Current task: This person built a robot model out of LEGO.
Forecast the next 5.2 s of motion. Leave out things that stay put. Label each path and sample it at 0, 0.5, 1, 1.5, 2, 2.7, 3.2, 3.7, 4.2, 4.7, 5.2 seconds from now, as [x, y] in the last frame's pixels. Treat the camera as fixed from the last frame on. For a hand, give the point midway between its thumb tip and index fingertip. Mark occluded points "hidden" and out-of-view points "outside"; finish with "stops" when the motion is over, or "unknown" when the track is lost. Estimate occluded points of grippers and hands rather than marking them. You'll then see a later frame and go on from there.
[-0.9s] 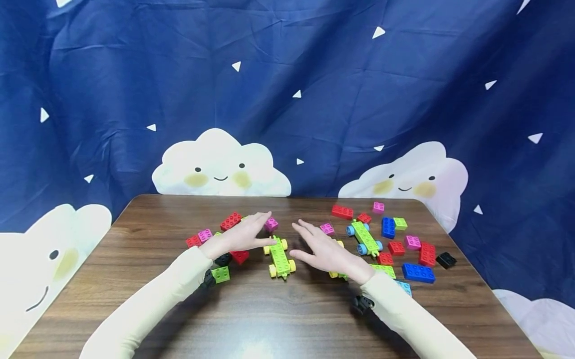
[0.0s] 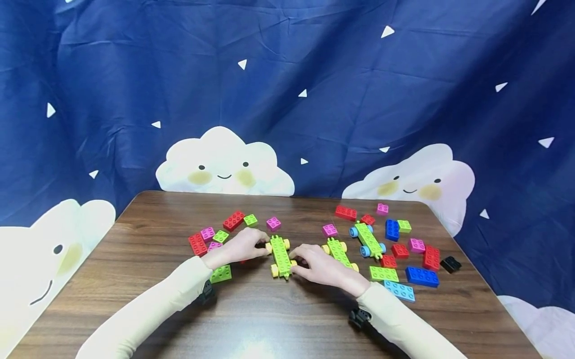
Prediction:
lime green LEGO car base with yellow wheels: [280, 257] [281, 258] [284, 260] [286, 261] [288, 263] [291, 266] stops
left hand: [275, 247] [276, 248] [279, 250] [282, 251] [285, 252] [288, 253] [289, 254] [291, 255] [292, 255] [289, 241] [281, 222]
right hand: [296, 263] [300, 266] [301, 270] [303, 272] [305, 275] [306, 273] [309, 255] stops

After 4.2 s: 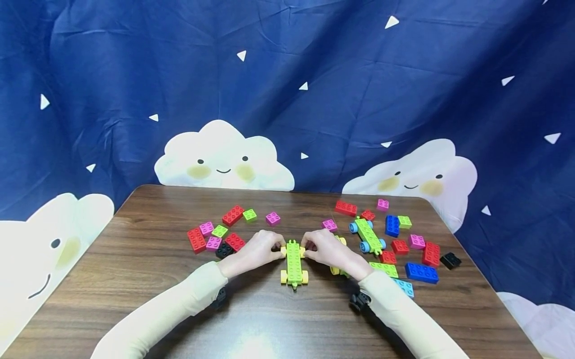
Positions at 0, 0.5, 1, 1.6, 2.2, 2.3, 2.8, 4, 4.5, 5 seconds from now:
small pink square LEGO brick: [273, 217] [273, 217] [273, 217] [274, 218] [275, 218] [275, 218] [279, 224] [292, 251] stops
left hand: [291, 251] [288, 237] [281, 218] [279, 221] [280, 221] [281, 221] [286, 224] [298, 251] stops

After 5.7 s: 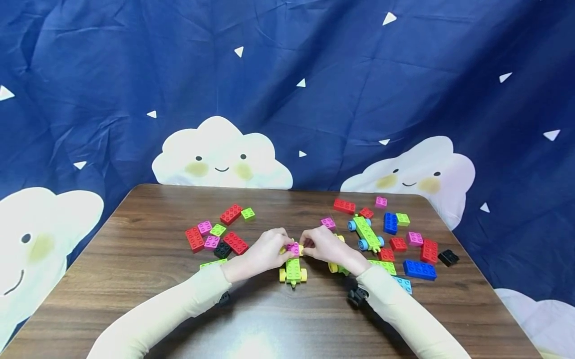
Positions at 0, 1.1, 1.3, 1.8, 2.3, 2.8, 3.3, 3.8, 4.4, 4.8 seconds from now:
left hand: [302, 250] [299, 249] [298, 249] [298, 249] [298, 249] [297, 249] [297, 249] [283, 247] [237, 253] [218, 267]

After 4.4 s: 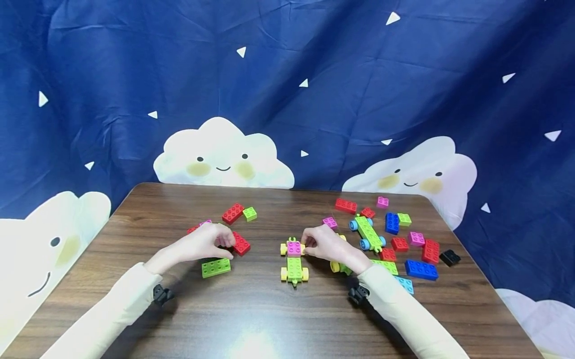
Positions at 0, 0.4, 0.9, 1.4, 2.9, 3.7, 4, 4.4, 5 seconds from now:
lime green 2x4 LEGO plate: [216, 267] [216, 267] [217, 266] [238, 264] [286, 246] [289, 246] stops
left hand: [239, 252] [221, 266] [221, 268] [241, 264] [292, 248] [300, 246] stops

